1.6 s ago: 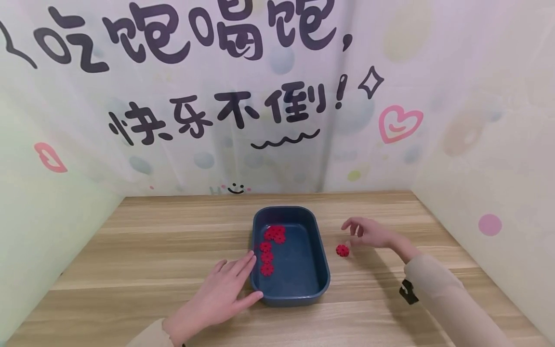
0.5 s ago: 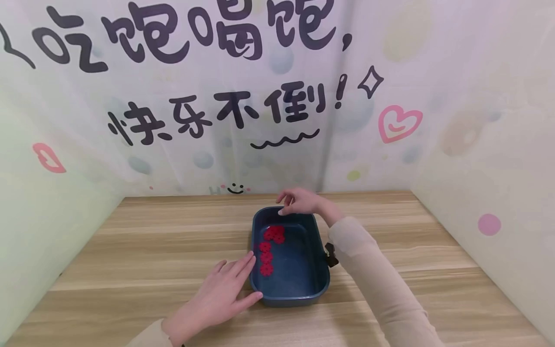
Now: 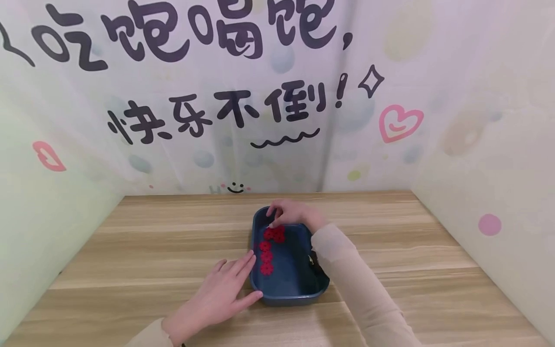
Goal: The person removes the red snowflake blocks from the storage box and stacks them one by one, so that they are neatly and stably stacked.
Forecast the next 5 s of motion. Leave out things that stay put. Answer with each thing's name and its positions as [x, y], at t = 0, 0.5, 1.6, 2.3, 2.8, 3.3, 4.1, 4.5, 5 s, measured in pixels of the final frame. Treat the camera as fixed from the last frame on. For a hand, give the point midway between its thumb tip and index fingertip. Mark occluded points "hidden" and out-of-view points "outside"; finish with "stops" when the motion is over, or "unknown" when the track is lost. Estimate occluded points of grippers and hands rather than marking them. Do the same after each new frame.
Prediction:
right hand: [268, 221] [267, 232] [266, 233] [265, 236] [266, 238] [266, 238] [263, 240] [265, 240] [269, 225]

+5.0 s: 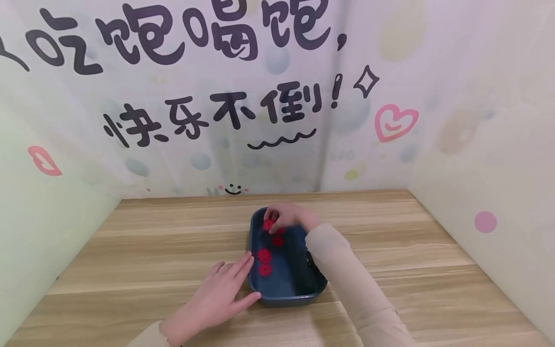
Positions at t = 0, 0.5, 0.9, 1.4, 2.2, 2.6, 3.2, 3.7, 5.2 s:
red snowflake block: [269, 226] [280, 219] [293, 223] [305, 225] [332, 234] [339, 244] stops
right hand: [267, 226] [278, 221] [291, 226] [303, 227] [329, 236] [337, 245] [339, 248] stops

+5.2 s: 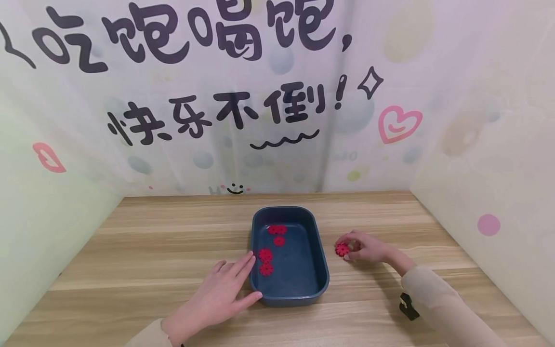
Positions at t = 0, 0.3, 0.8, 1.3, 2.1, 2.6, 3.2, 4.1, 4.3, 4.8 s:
right hand: [340, 251] [340, 252] [341, 249] [332, 215] [280, 202] [268, 217] [270, 227] [270, 234] stops

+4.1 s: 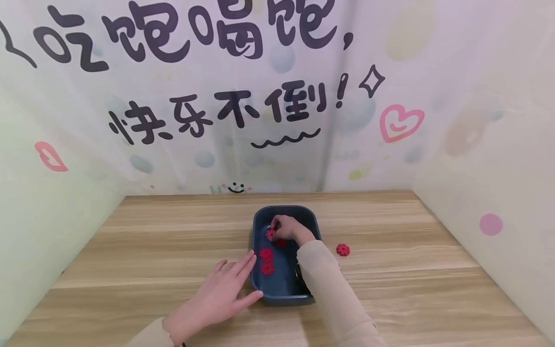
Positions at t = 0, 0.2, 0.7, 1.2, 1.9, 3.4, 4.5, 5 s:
red snowflake block: [271, 234] [270, 234] [271, 234] [272, 236] [271, 237] [292, 220] [326, 235] [338, 244]
right hand: [270, 233] [269, 233] [266, 235] [268, 236] [269, 238] [289, 223] [324, 238] [335, 246]

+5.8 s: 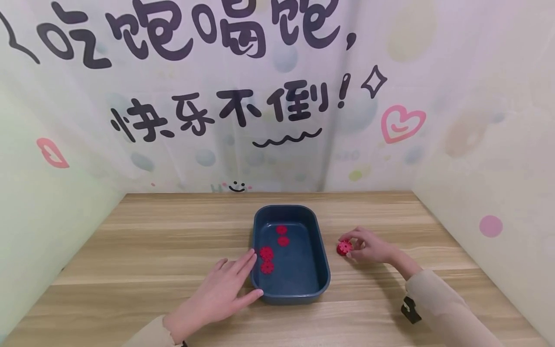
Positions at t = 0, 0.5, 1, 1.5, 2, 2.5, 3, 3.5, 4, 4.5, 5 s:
right hand: [342, 248] [341, 249] [340, 249] [341, 250] [341, 250] [342, 247] [335, 217] [304, 196] [278, 202] [279, 231] [282, 239]

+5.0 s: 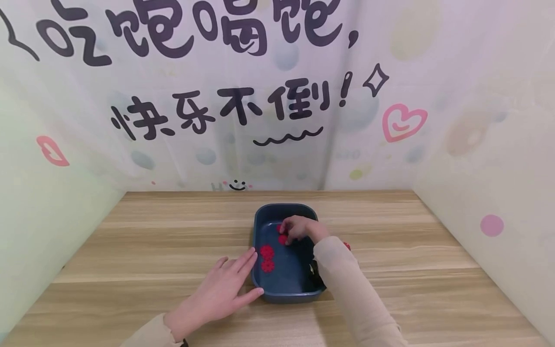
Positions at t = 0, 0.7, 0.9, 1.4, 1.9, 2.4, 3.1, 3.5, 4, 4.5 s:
red snowflake block: [284, 239] [283, 239] [284, 239] [283, 240] [278, 235] [281, 225] [288, 232] [296, 234] [305, 235] [325, 233]
right hand: [283, 238] [281, 239] [281, 241] [281, 241] [276, 235] [280, 226] [286, 234] [294, 236] [303, 237] [324, 234]

